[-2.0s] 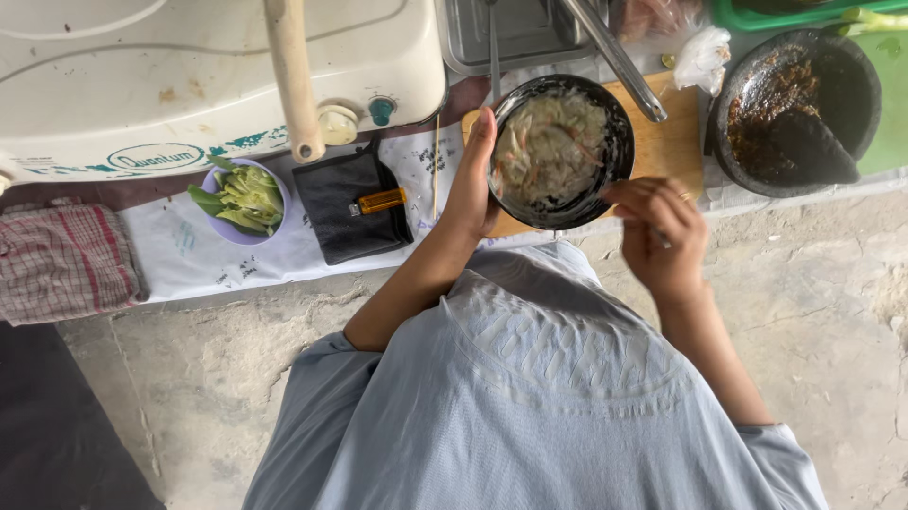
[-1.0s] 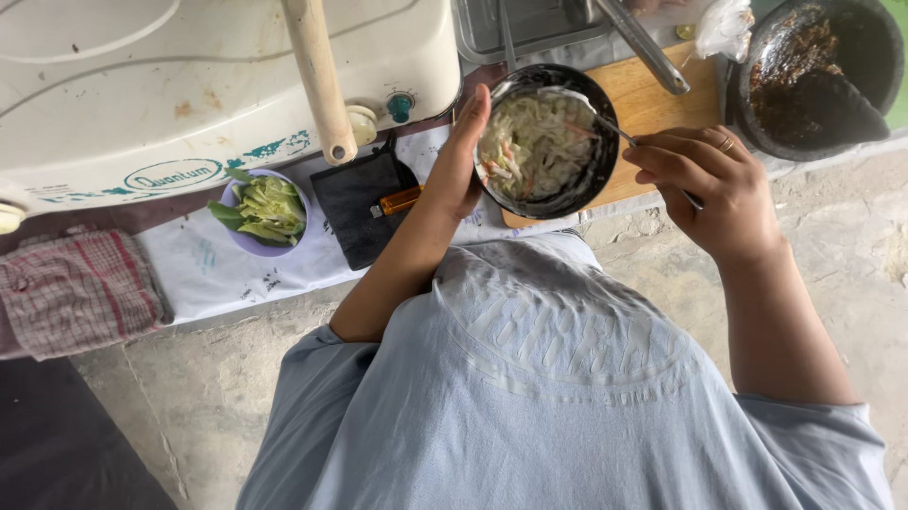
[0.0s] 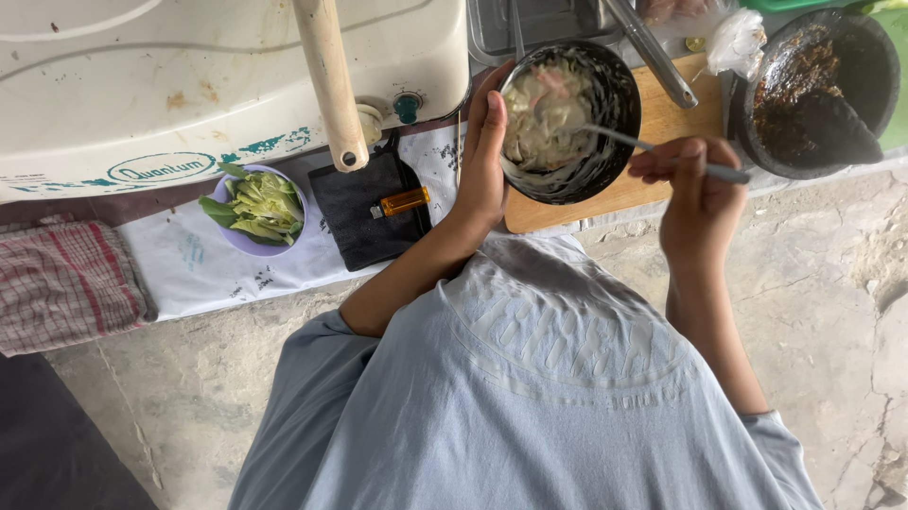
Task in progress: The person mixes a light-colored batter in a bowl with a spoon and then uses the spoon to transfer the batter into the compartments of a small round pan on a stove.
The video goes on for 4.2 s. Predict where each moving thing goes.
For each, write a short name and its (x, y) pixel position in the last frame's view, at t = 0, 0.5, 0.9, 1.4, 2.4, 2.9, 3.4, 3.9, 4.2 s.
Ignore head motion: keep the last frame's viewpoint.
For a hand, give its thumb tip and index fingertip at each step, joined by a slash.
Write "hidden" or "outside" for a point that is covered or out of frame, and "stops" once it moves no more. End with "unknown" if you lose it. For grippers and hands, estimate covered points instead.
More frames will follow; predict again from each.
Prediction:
black bowl of batter: (566, 122) (573, 129) (568, 125) (576, 134) (578, 159) (576, 159) (561, 124) (565, 132) (567, 135)
metal spoon: (633, 142) (610, 170) (613, 183) (593, 168) (624, 177) (622, 181) (633, 172) (632, 155) (639, 165)
left hand: (489, 99)/(515, 65) (502, 100)/(529, 67) (486, 88)/(524, 72) (495, 94)/(522, 80) (504, 90)/(548, 100) (509, 89)/(560, 105) (490, 93)/(507, 70) (494, 117)/(508, 84) (495, 119)/(510, 84)
right hand: (693, 140)/(662, 157) (652, 176)/(626, 178) (665, 207)/(645, 206) (634, 189)/(625, 188) (653, 186)/(646, 186) (657, 198)/(638, 198) (671, 165)/(654, 171) (700, 156)/(676, 165) (692, 160)/(668, 175)

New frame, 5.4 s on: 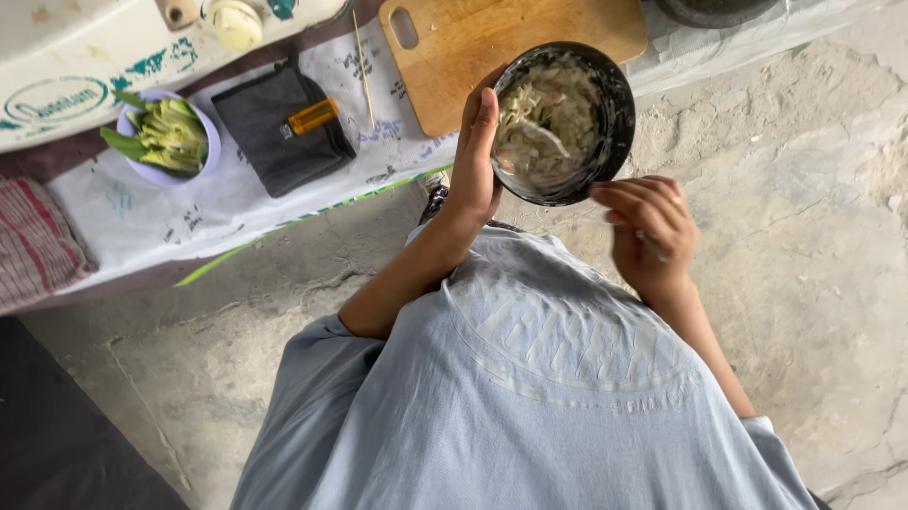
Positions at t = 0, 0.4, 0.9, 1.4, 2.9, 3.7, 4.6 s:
black bowl of batter: (562, 123) (523, 129) (485, 116) (367, 186) (287, 150) (173, 177) (173, 177)
metal spoon: (575, 164) (572, 140) (566, 132) (445, 174) (343, 101) (233, 132) (233, 132)
orange lighter: (311, 118) (311, 118) (311, 118) (311, 118) (371, 122) (457, 118) (443, 142)
thin wooden skewer: (363, 68) (363, 68) (363, 68) (363, 68) (363, 68) (363, 68) (384, 131)
left hand: (481, 99)/(505, 74) (443, 112)/(460, 95) (390, 109)/(443, 88) (282, 188)/(327, 157) (219, 174)/(255, 150) (380, 181)/(377, 160) (377, 171)/(373, 164)
right hand: (615, 195)/(599, 194) (613, 150)/(591, 148) (600, 143)/(586, 148) (497, 175)/(487, 122) (434, 136)/(415, 104) (467, 126)/(474, 134) (492, 102)/(481, 102)

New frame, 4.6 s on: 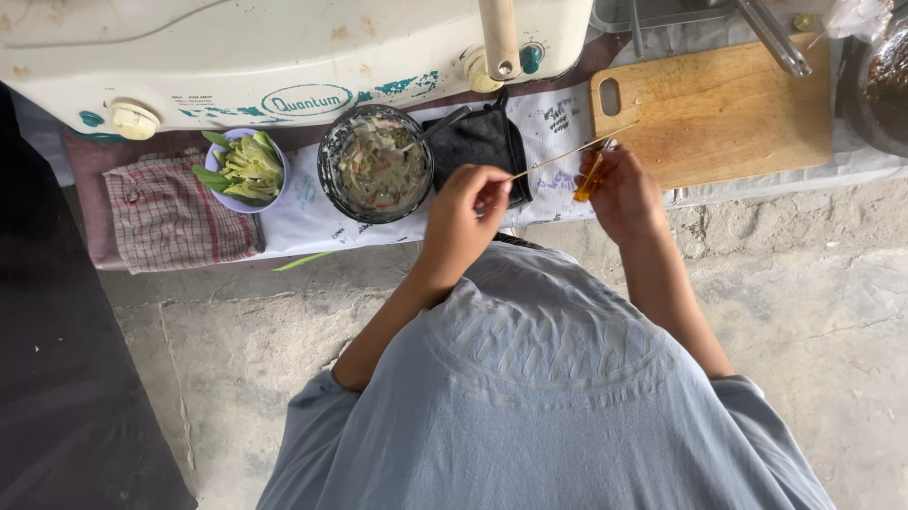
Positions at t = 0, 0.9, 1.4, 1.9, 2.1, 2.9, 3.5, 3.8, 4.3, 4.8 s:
orange lighter: (593, 171) (567, 147) (568, 150) stops
thin wooden skewer: (567, 153) (497, 158) stops
left hand: (508, 187)/(506, 180) (441, 187)/(440, 183) (446, 187)/(443, 182) stops
right hand: (611, 143)/(600, 142) (592, 121)/(570, 168) (590, 125)/(573, 169) (589, 127)/(572, 165) (588, 124)/(572, 166) (589, 126)/(574, 170) (589, 131)/(572, 166) (590, 130)/(573, 167) stops

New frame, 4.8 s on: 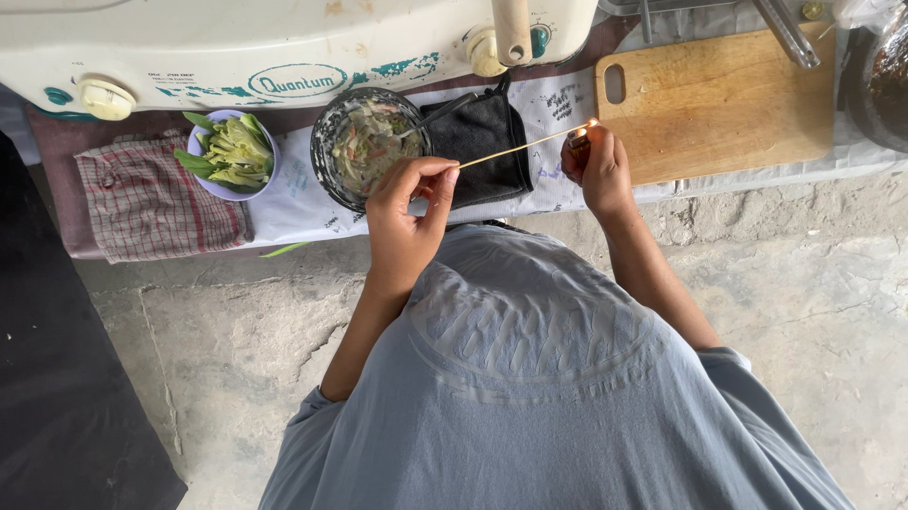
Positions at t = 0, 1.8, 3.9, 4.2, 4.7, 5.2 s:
orange lighter: (579, 142) (648, 127) stops
thin wooden skewer: (521, 147) hidden hidden (422, 15) (464, 31) (512, 108)
cream stove knob: (487, 54) (504, 43) (592, 38) stops
small pan with wooden handle: (512, 31) (512, 31) outside outside outside outside
right hand: (599, 122)/(578, 164) (520, 58)/(522, 31) outside outside outside outside

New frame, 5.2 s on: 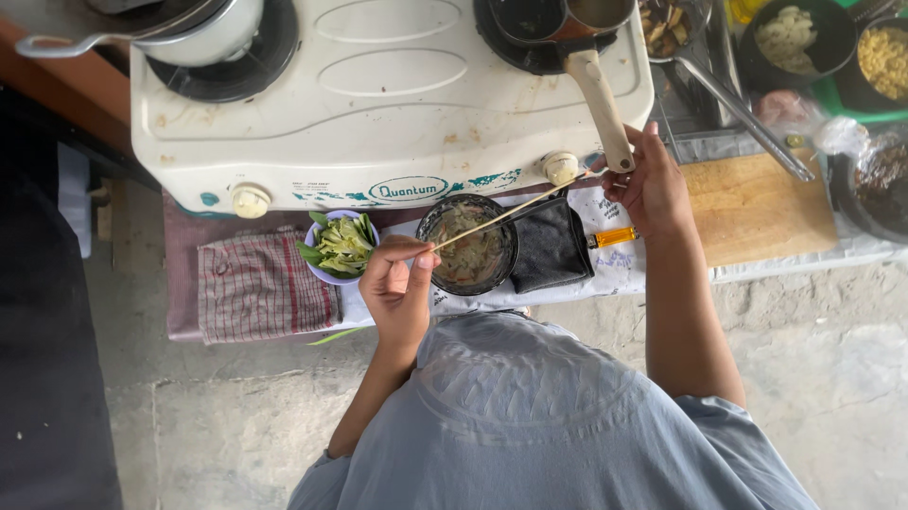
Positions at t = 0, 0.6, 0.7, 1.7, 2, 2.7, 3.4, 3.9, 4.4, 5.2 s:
black bowl of batter: (467, 245) (467, 245) (467, 245) (489, 217) (488, 224) (509, 237) (653, 306) (751, 381) (835, 396) outside
metal spoon: (519, 214) (519, 214) (519, 214) (523, 228) (519, 234) (567, 249) (723, 348) (824, 445) (883, 468) outside
thin wooden skewer: (508, 214) (648, 259) (649, 265) (675, 227) stops
small pan with wooden handle: (570, 31) (642, 138) stops
left hand: (430, 256)/(428, 249) (590, 272)/(590, 268) (612, 287)/(613, 274) (435, 230)/(428, 208) (440, 226)/(442, 201) (464, 225)/(467, 207) (614, 281)/(616, 263) (728, 337)/(728, 327) (827, 352)/(820, 340) outside
right hand: (656, 129)/(611, 130) (611, 280)/(599, 263) (633, 277)/(622, 272) (536, 227)/(533, 229) (533, 230)/(524, 229) (578, 255)/(570, 252) (773, 366)/(754, 369) (856, 464)/(840, 454) outside/(906, 481) outside

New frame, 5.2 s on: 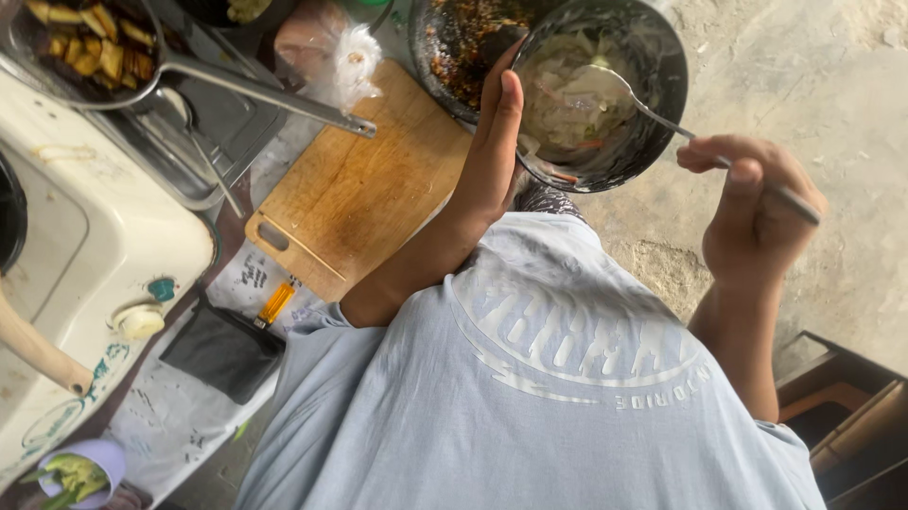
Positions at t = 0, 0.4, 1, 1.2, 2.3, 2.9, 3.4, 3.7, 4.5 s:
black bowl of batter: (596, 93) (538, 15) outside outside outside outside stops
metal spoon: (678, 130) (598, 51) outside outside outside outside outside stops
left hand: (504, 83)/(526, 45) (445, 17)/outside outside outside outside outside stops
right hand: (761, 155)/(713, 149) (617, 50)/(606, 64) outside outside outside outside outside outside outside

